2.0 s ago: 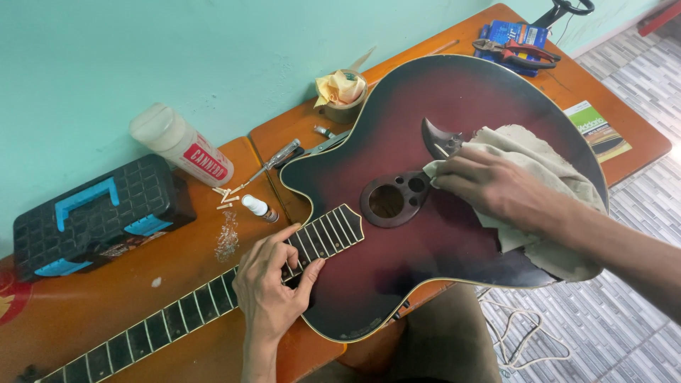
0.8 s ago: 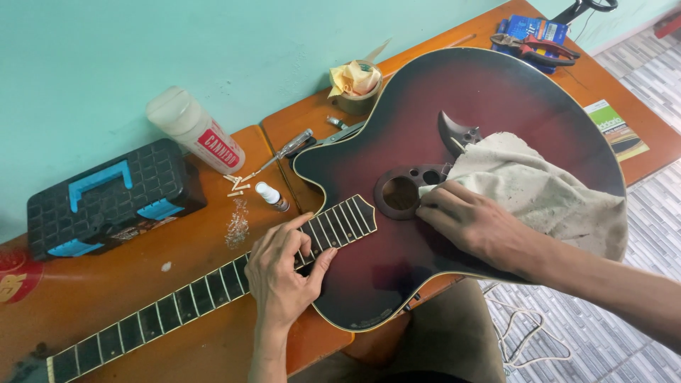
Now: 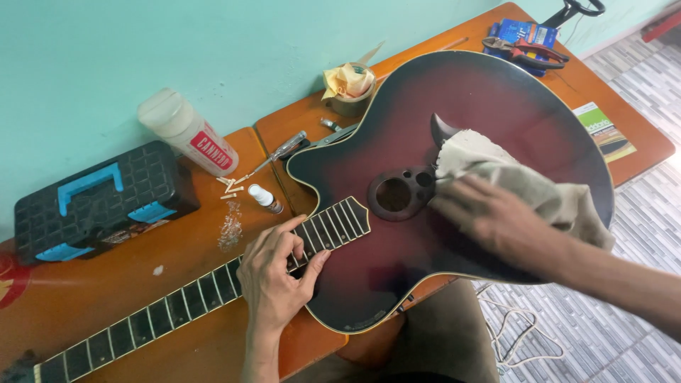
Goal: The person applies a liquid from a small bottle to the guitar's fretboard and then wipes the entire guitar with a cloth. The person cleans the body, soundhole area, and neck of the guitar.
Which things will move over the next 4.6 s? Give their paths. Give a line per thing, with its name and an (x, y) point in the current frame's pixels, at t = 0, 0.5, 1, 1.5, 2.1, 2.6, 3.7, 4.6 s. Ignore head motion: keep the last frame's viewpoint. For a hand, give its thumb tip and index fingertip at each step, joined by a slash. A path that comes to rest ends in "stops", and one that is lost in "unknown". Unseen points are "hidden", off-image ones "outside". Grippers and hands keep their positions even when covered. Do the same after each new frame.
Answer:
beige cleaning cloth: (516, 186) (513, 191) (532, 189) (480, 155) (430, 159) (416, 158) (557, 152) (564, 174)
left hand: (326, 249)/(296, 261) (326, 249)/(296, 261) (327, 250)/(298, 260) (326, 248)/(297, 260) (326, 248)/(296, 258) (325, 249)/(295, 262) (327, 249)/(295, 259) (328, 254)/(311, 225)
right hand: (447, 222)/(432, 197) (417, 246)/(401, 226) (416, 161)/(417, 158) (363, 181)/(368, 186) (313, 207)/(315, 206) (374, 219)/(336, 200) (566, 197)/(545, 157) (535, 209)/(516, 173)

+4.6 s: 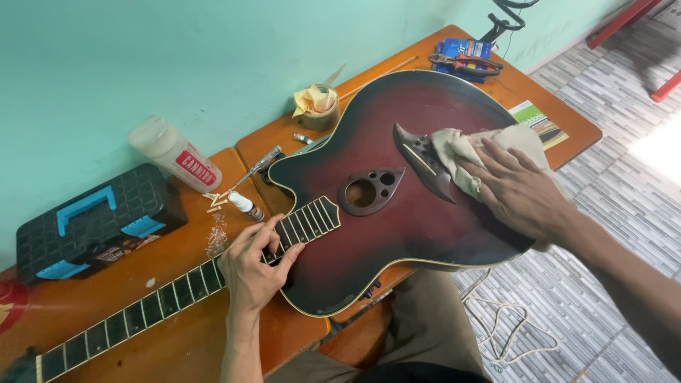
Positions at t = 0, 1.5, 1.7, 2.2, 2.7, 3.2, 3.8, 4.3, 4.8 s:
beige cleaning cloth: (495, 154) (460, 137) (481, 177) (437, 131) (401, 102) (483, 171) (412, 233) (436, 213) (349, 239)
left hand: (300, 242)/(282, 216) (301, 241)/(281, 218) (300, 239)/(282, 217) (299, 241)/(281, 220) (297, 240)/(277, 217) (299, 241)/(280, 226) (287, 247)/(271, 244) (151, 322)/(126, 303) (152, 319)/(127, 303)
right hand: (476, 186)/(459, 159) (414, 171)/(397, 155) (464, 225)/(439, 193) (353, 159)/(340, 142) (388, 131)/(371, 117) (486, 209)/(460, 178) (333, 292)/(308, 267) (371, 256)/(347, 230) (280, 310)/(255, 300)

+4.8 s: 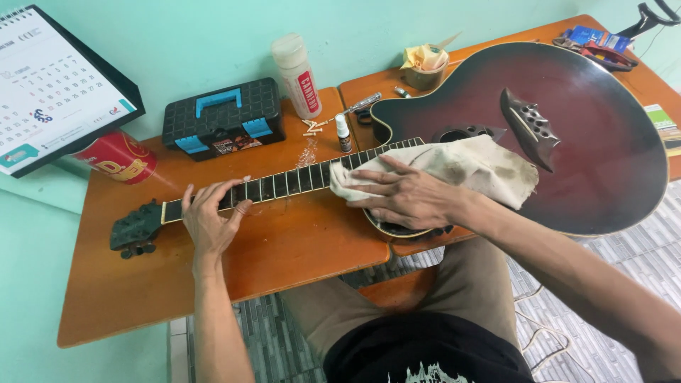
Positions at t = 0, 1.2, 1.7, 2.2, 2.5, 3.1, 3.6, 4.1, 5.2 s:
beige cleaning cloth: (452, 170) (424, 145) (394, 159) (401, 161) (410, 163) (399, 162) (400, 166) (401, 175) (375, 181)
left hand: (254, 201)/(239, 182) (251, 200)/(237, 182) (252, 198)/(237, 181) (252, 198)/(239, 182) (252, 199)/(239, 181) (253, 199)/(239, 180) (253, 198)/(239, 180) (253, 196)/(238, 180) (181, 209)/(178, 195)
right hand: (373, 214)/(348, 204) (397, 184)/(378, 167) (337, 209)/(328, 185) (328, 186)/(314, 159) (384, 184)/(356, 162) (323, 193)/(310, 159) (356, 206)/(334, 178) (347, 218)/(325, 181) (292, 183)/(287, 157)

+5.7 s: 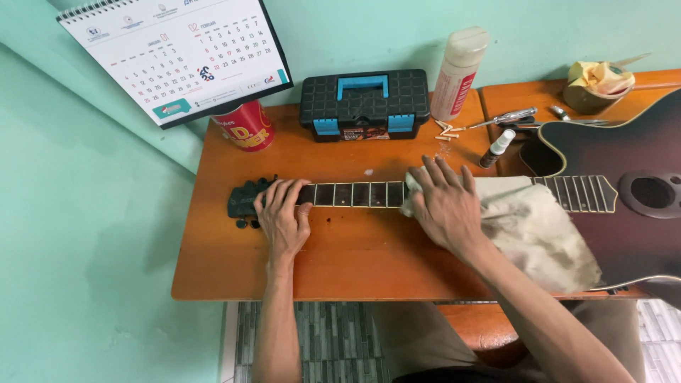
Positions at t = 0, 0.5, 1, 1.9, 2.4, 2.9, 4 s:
beige cleaning cloth: (516, 226) (454, 212) (429, 218) (410, 211) (380, 231) (354, 220) (333, 238)
left hand: (313, 199)/(308, 181) (313, 202)/(308, 183) (314, 202)/(307, 183) (296, 214)/(288, 186) (296, 209)/(288, 185) (289, 214)/(286, 188) (280, 227)/(283, 191)
right hand: (416, 193)/(411, 169) (379, 187)/(376, 166) (356, 211)/(355, 173) (347, 220)/(352, 179) (332, 250)/(312, 205) (298, 238)/(289, 191) (300, 184)/(307, 157)

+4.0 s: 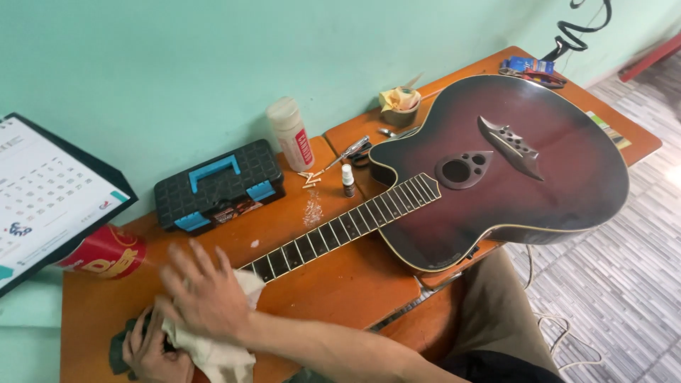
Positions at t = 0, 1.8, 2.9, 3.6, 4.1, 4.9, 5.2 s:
beige cleaning cloth: (218, 335) (241, 307) (352, 268) (422, 234) (418, 244) (434, 230) (490, 226)
left hand: (176, 345)/(164, 306) (167, 331)/(162, 312) (310, 262)/(289, 232) (381, 237)/(356, 208) (371, 221)/(367, 198) (368, 227)/(370, 200) (367, 230)/(370, 201)
right hand: (156, 302)/(160, 269) (182, 338)/(175, 305) (344, 247)/(323, 231) (449, 216)/(421, 186) (432, 230)/(403, 222) (435, 235)/(412, 228) (494, 208)/(468, 211)

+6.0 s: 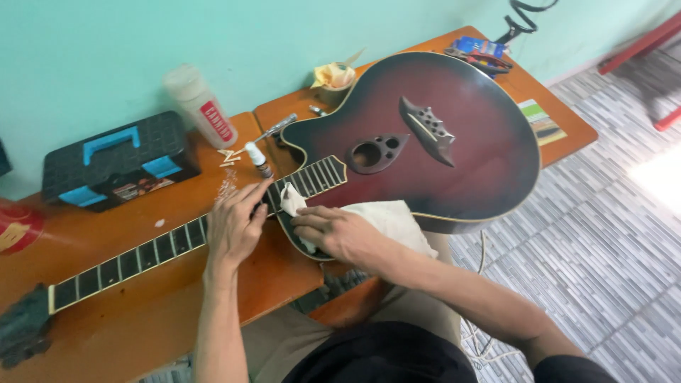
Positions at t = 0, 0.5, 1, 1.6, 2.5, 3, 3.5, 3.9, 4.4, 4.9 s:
beige cleaning cloth: (367, 223) (417, 208) (398, 214) (404, 150) (437, 157) (435, 72) (381, 75) (310, 129) (384, 87) (297, 121)
right hand: (309, 236)/(296, 233) (422, 172)/(408, 170) (368, 195)/(348, 178) (401, 201)/(399, 153) (450, 183)/(446, 170) (436, 102)/(429, 91) (383, 96)/(384, 91) (340, 134)/(319, 120) (427, 105)/(395, 80) (317, 111)/(302, 95)

